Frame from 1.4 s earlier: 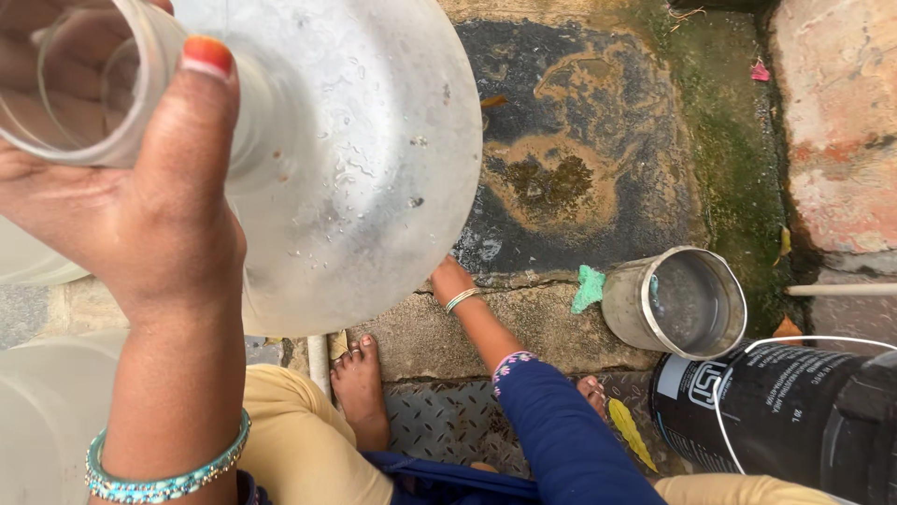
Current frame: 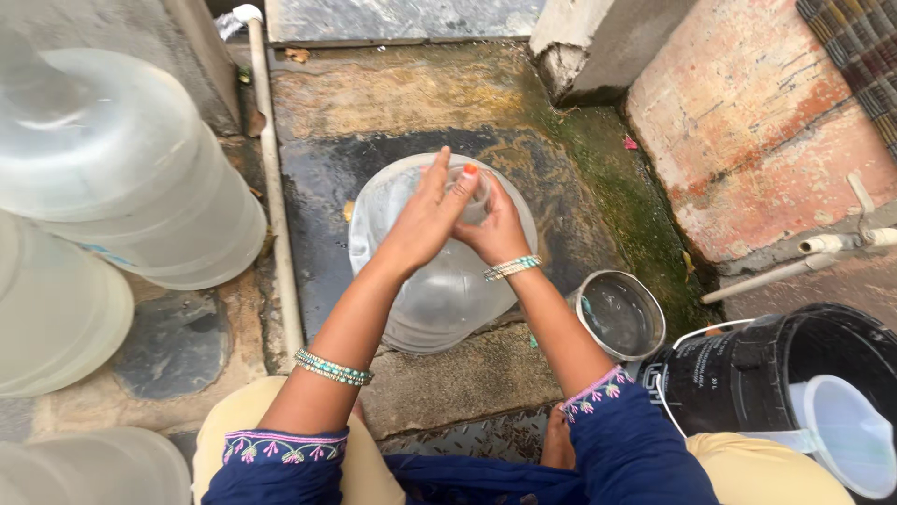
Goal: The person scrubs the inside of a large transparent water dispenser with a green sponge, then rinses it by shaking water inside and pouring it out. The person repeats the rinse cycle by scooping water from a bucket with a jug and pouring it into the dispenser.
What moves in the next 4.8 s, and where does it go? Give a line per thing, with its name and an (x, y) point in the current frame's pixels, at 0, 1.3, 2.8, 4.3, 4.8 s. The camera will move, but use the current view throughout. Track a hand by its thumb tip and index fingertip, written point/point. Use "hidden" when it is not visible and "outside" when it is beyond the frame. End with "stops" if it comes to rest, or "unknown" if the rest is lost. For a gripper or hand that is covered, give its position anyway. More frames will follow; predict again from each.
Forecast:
large transparent water dispenser bottle: (440, 255) (457, 151) (478, 155) (509, 84) (468, 242)
left hand: (466, 176)/(435, 144) (258, 159)/(243, 116) (328, 166)/(281, 132) (213, 207)/(177, 68) (359, 193)/(302, 194)
right hand: (440, 217)/(461, 165) (670, 189)/(641, 200) (678, 177)/(644, 197) (823, 193)/(783, 174) (654, 222)/(637, 247)

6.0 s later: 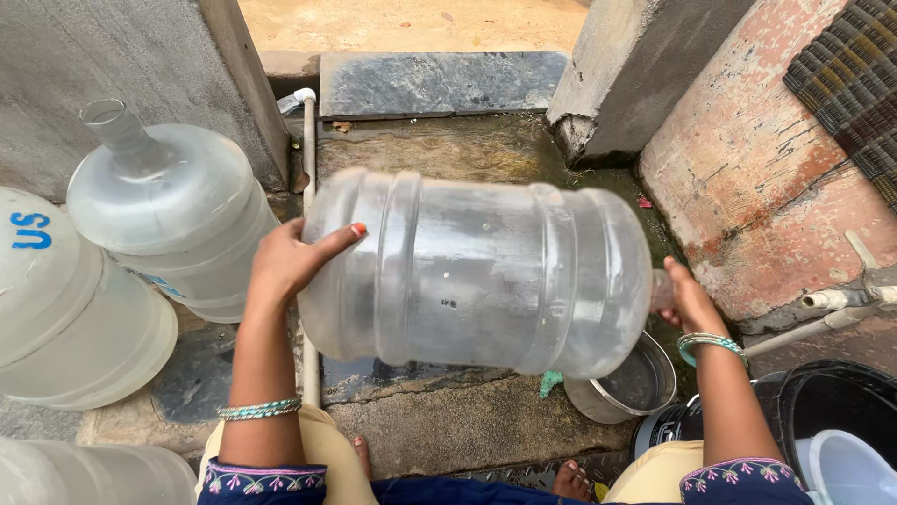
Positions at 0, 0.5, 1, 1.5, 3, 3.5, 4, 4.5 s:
large transparent water dispenser bottle: (476, 274) (501, 175) (489, 250) (502, 168) (485, 214) (470, 186) (483, 186) (485, 199)
left hand: (353, 234)/(314, 225) (310, 247)/(251, 155) (343, 227)/(310, 204) (335, 241)/(288, 167) (335, 223)/(302, 187) (326, 231)/(280, 176) (295, 237)/(275, 182) (346, 250)/(287, 176)
right hand: (672, 254)/(652, 278) (769, 215)/(735, 207) (714, 240)/(689, 254) (766, 229)/(718, 229) (715, 233)/(690, 240) (733, 233)/(684, 236) (759, 232)/(724, 238) (722, 240)/(684, 248)

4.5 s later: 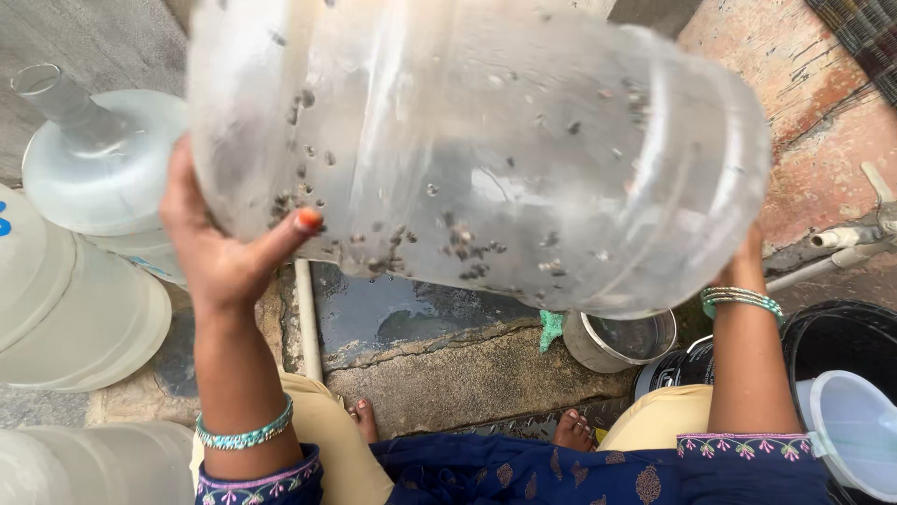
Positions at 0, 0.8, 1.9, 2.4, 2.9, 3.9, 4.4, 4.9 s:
large transparent water dispenser bottle: (469, 151) (472, 143) (484, 142) (475, 216) (479, 146) (403, 135) (452, 197) (448, 169)
left hand: (313, 219)/(241, 138) (304, 277)/(176, 147) (317, 293)/(199, 161) (330, 216)/(296, 190) (296, 215)/(246, 139) (245, 286)/(101, 167) (291, 220)/(248, 176) (309, 205)/(243, 139)
right hand: (726, 181)/(685, 192) (783, 169)/(719, 164) (768, 180)/(700, 173) (702, 195)/(676, 215) (740, 172)/(691, 173) (724, 179)/(685, 172) (700, 189)/(670, 209) (691, 183)/(652, 202)

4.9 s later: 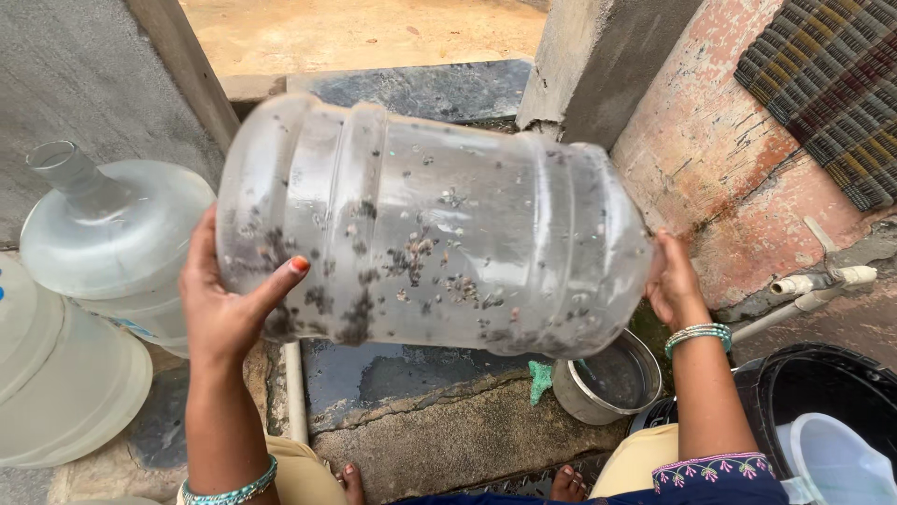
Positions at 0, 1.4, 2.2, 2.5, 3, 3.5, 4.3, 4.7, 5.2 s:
large transparent water dispenser bottle: (435, 229) (449, 239) (465, 322) (466, 173) (469, 295) (459, 314) (460, 318) (467, 220) (475, 188)
left hand: (304, 268)/(243, 207) (284, 275)/(259, 231) (346, 277)/(306, 273) (214, 309)/(179, 212) (351, 272)/(310, 267) (357, 277)/(308, 278) (333, 275)/(291, 279) (291, 268)/(251, 211) (323, 197)/(270, 140)
right hand: (660, 237)/(627, 255) (691, 236)/(662, 250) (651, 255)/(639, 285) (808, 236)/(750, 229) (660, 262)/(641, 298) (660, 271)/(630, 312) (684, 264)/(662, 312) (725, 224)/(699, 226) (706, 200)/(662, 206)

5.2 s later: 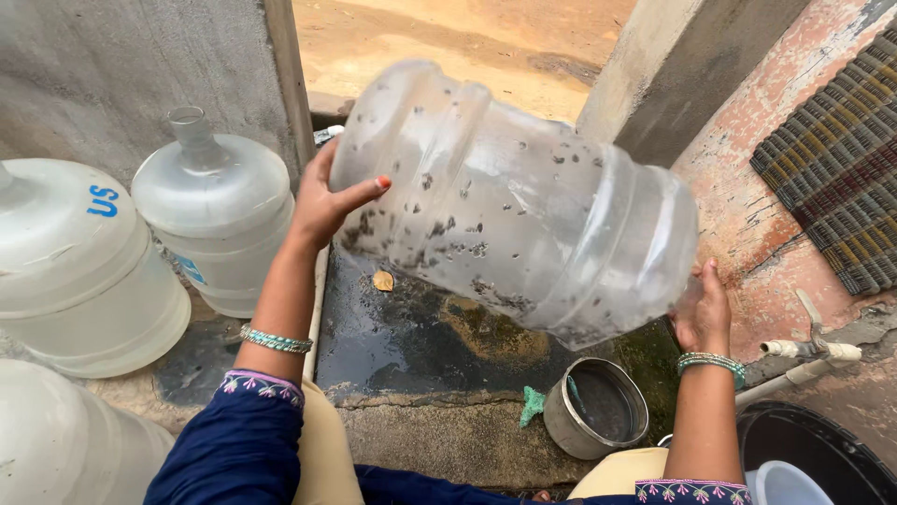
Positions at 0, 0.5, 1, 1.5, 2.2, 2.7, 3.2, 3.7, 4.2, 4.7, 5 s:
large transparent water dispenser bottle: (507, 206) (495, 252) (506, 206) (478, 258) (490, 298) (502, 205) (472, 300) (501, 194) (455, 306) (496, 197) (496, 233)
left hand: (389, 180)/(354, 133) (375, 226)/(361, 199) (374, 241)/(342, 168) (353, 224)/(329, 201) (403, 246)/(374, 238) (345, 230)/(334, 165) (380, 246)/(346, 230) (329, 224)/(296, 149) (372, 245)/(328, 236) (336, 229)/(301, 158) (378, 231)/(342, 185)
right hand: (708, 258)/(669, 259) (691, 269)/(671, 274) (701, 270)/(669, 265) (665, 292)/(645, 300) (680, 310)/(638, 336) (794, 293)/(748, 266) (667, 308)/(646, 336) (758, 289)/(731, 277) (638, 315)/(613, 343) (737, 286)/(712, 265) (693, 297)/(661, 298)

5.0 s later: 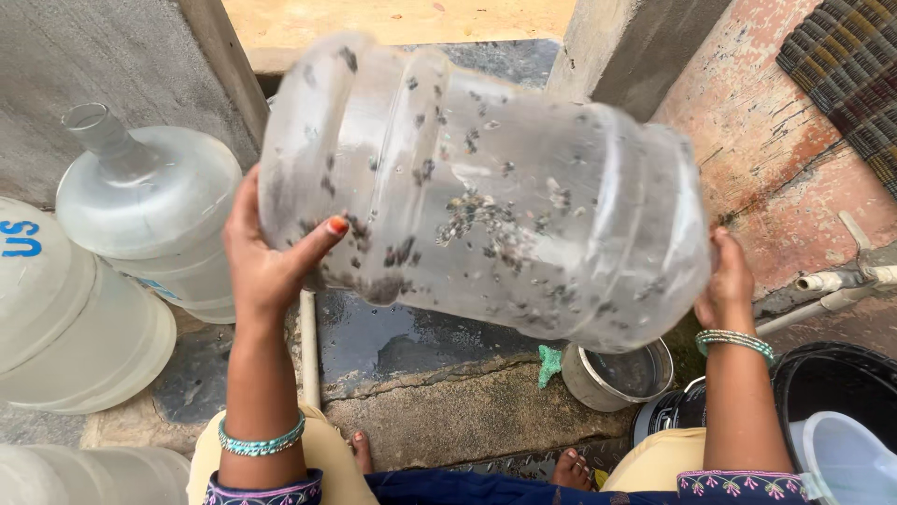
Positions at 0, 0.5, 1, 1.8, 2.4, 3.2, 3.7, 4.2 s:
large transparent water dispenser bottle: (484, 196) (471, 181) (471, 237) (472, 299) (469, 321) (478, 320) (476, 171) (558, 84)
left hand: (338, 228)/(285, 174) (286, 240)/(257, 171) (351, 230)/(303, 209) (383, 256)/(336, 257) (400, 279)/(356, 283) (408, 269)/(365, 271) (548, 151)/outside (753, 73)/outside
right hand: (715, 232)/(678, 235) (737, 226)/(709, 225) (673, 252)/(645, 268) (662, 286)/(654, 299) (642, 318)/(609, 320) (630, 301)/(599, 321) (522, 265)/(483, 260) (498, 213)/(464, 199)

